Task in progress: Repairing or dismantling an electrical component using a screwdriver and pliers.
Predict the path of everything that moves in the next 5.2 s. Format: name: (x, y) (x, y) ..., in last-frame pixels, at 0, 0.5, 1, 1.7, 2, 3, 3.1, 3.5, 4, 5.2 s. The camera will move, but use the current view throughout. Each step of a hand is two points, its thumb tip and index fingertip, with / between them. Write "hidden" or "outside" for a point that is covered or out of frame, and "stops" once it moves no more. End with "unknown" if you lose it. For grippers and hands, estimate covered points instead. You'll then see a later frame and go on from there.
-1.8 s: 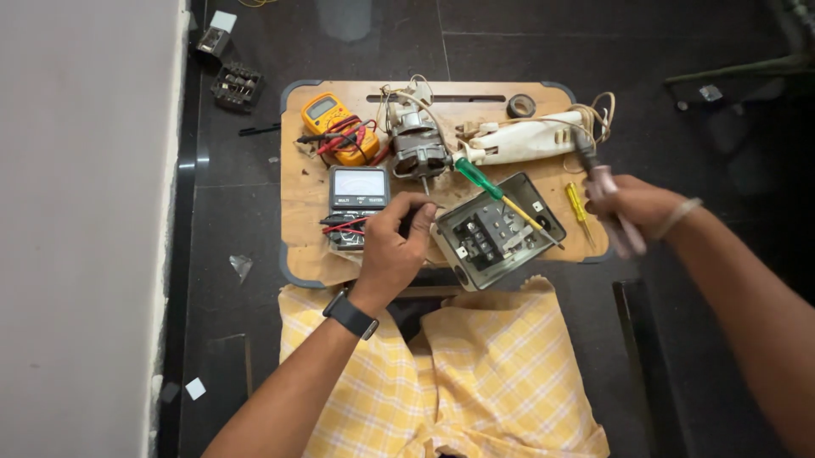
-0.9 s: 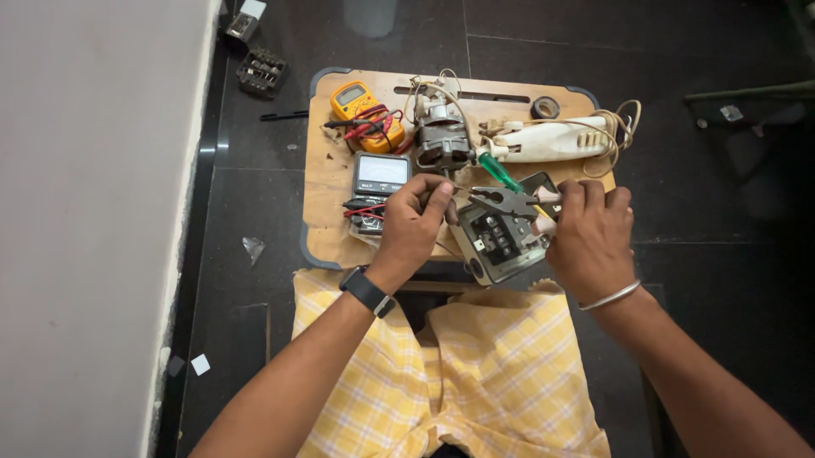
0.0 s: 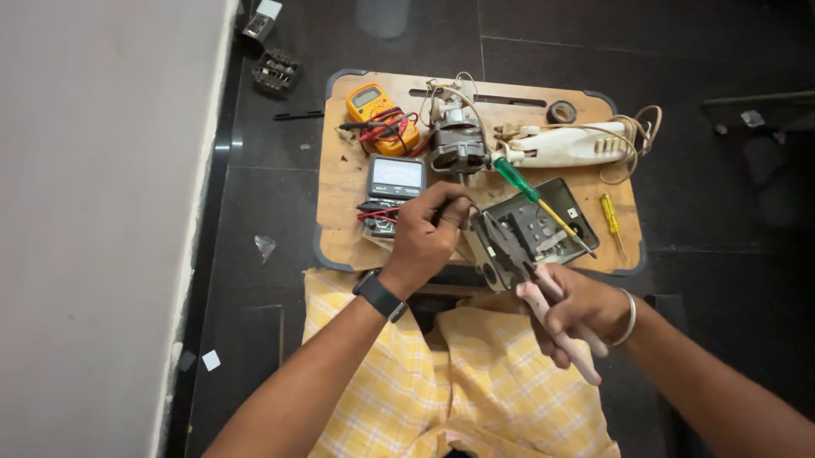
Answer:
pliers with pale pink handles: (535, 282) (540, 264) (542, 249) (545, 234) (546, 226) (540, 229) (540, 229) (536, 237) (533, 229) (533, 216)
thin black wire: (466, 204) (478, 229) (474, 213) (471, 211) (465, 209) (455, 251) (455, 251) (458, 246) (453, 240) (457, 240)
left hand: (464, 201)/(469, 202) (481, 220)/(476, 230) (475, 211)/(477, 216) (472, 202)/(472, 215) (465, 194)/(468, 212) (468, 198)/(465, 211) (468, 198)/(465, 210) (469, 201)/(466, 210) (458, 193)/(457, 203) (463, 195)/(457, 203)
right hand: (550, 324)/(531, 312) (536, 289)/(547, 256) (530, 282)/(541, 275) (539, 249)/(564, 218) (549, 227)/(579, 204) (528, 247)/(569, 202) (529, 246)/(569, 201) (546, 255)/(558, 219) (554, 240)/(546, 210) (547, 222)/(548, 189)

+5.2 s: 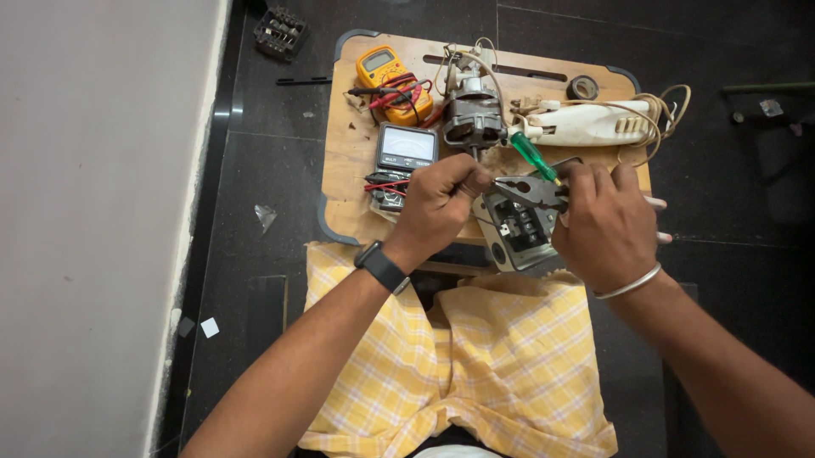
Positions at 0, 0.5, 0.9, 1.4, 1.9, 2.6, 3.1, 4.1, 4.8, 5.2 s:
pliers with pale pink handles: (555, 198) (548, 232) (550, 250) (559, 248) (609, 193) (550, 191) (547, 185) (546, 182) (550, 219) (558, 236)
left hand: (488, 171)/(480, 179) (488, 182)/(486, 180) (486, 181)/(485, 182) (481, 171)/(474, 177) (485, 172)/(478, 180) (474, 157)/(471, 168) (474, 158)/(470, 166) (472, 154)/(472, 175) (481, 165)/(472, 175) (484, 176)/(479, 177)
right hand: (569, 205)/(574, 170) (547, 249)/(552, 248) (547, 276)/(532, 217) (573, 266)/(558, 242) (570, 240)/(544, 203) (584, 220)/(581, 179) (588, 207)/(589, 168) (565, 195)/(594, 163) (550, 263)/(550, 203) (574, 271)/(542, 259)

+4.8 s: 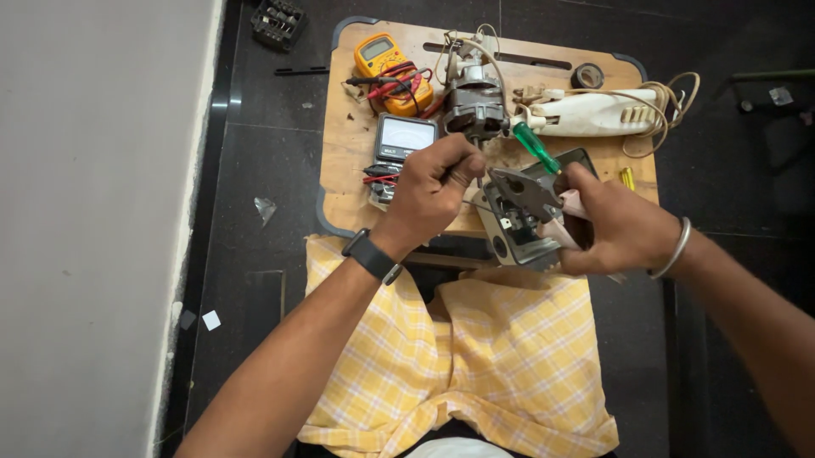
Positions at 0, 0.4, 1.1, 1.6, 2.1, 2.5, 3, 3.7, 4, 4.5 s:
pliers with pale pink handles: (554, 212) (562, 230) (593, 213) (555, 186) (545, 180) (544, 182) (568, 232) (564, 207) (572, 233) (639, 201)
thin black wire: (471, 204) (477, 207) (472, 207) (470, 207) (475, 202) (473, 203) (482, 214) (482, 187) (481, 207) (462, 203)
left hand: (485, 157)/(475, 167) (488, 168)/(482, 168) (479, 161)/(473, 167) (479, 153)/(479, 168) (479, 149)/(471, 165) (479, 150)/(471, 166) (484, 179)/(487, 172) (487, 178)/(482, 173) (492, 180)/(487, 176) (470, 156)/(467, 157)
right hand: (553, 257)/(554, 196) (579, 266)/(545, 253) (593, 234)/(595, 225) (572, 209)/(588, 165) (558, 203)/(573, 159) (557, 198)/(574, 168) (582, 282)/(571, 271) (575, 225)/(583, 214) (613, 262)/(570, 273) (627, 233)/(621, 223)

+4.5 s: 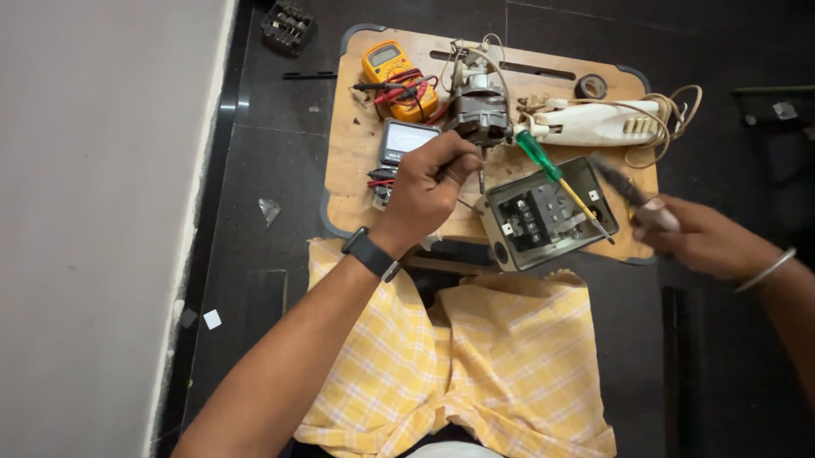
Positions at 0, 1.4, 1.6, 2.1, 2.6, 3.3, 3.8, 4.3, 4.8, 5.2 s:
pliers with pale pink handles: (647, 207) (619, 200) stops
green-handled screwdriver: (560, 179) (560, 179) (560, 179) (560, 179) (560, 179) (711, 129) (740, 125) (746, 124) (750, 125) (753, 132)
thin black wire: (469, 206) (470, 206) (473, 207) (487, 180) (468, 153) (522, 164) (553, 168) (546, 162) (545, 173) (547, 175)
left hand: (477, 160)/(474, 161) (475, 154)/(482, 165) (483, 157)/(485, 175) (491, 170)/(482, 175) (464, 143)/(466, 148) (496, 157)/(494, 159) (524, 173)/(523, 165) (500, 193)/(516, 190) (512, 197)/(525, 196) (528, 179)/(523, 174)
right hand: (635, 239)/(629, 229) (638, 181)/(642, 171) (562, 172)/(561, 156) (501, 174)/(510, 174) (587, 154)/(596, 174) (632, 150)/(633, 144) (627, 146)/(628, 141) stops

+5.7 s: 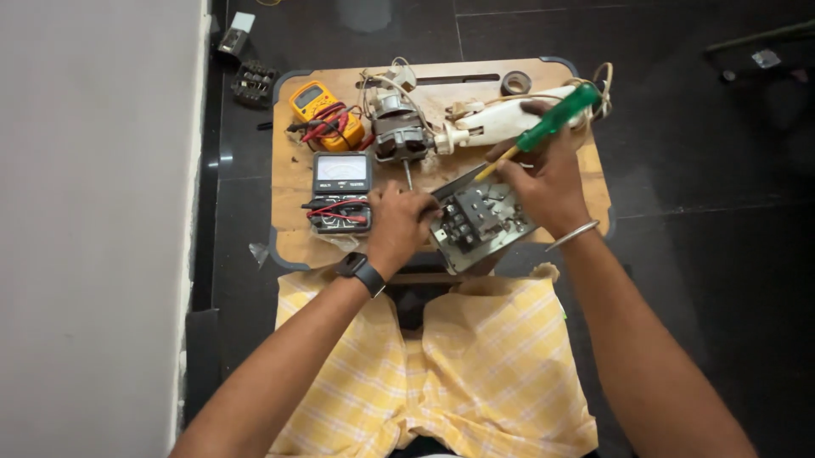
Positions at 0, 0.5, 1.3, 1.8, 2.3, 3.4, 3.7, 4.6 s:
green-handled screwdriver: (516, 150) (432, 127) (389, 127) (401, 131) (404, 133) (400, 134) (393, 129) (374, 68)
right hand: (502, 163)/(532, 104) (480, 158)/(491, 129) (468, 164)/(470, 143) (479, 153)/(475, 147) (480, 150)/(479, 147) (481, 148)/(481, 147) (502, 141)/(495, 140) (517, 131)/(506, 138)

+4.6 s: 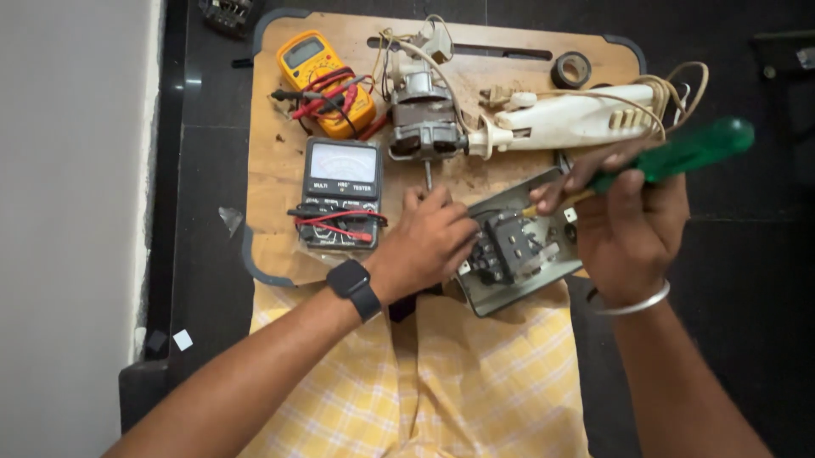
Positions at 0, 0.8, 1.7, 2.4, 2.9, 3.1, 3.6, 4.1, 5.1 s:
green-handled screwdriver: (609, 184) (569, 188) (549, 185) (527, 178) (535, 178) (532, 180) (518, 189) (529, 182) (540, 174)
thin black wire: (488, 212) (481, 203) (475, 203) stops
left hand: (471, 245)/(470, 231) (466, 244)/(466, 228) (453, 237)/(445, 234) (445, 232)/(438, 227) (447, 233)/(442, 227) (448, 235)/(443, 229) (450, 235)/(445, 226) (452, 234)/(447, 224) (451, 234)/(450, 221)
right hand: (635, 173)/(612, 177) (594, 186)/(572, 188) (564, 189)/(549, 184) (531, 187)/(522, 178) (552, 180)/(536, 177) (548, 178)/(534, 164) (587, 177)/(548, 166) (637, 167)/(571, 160) (635, 139)/(563, 154)

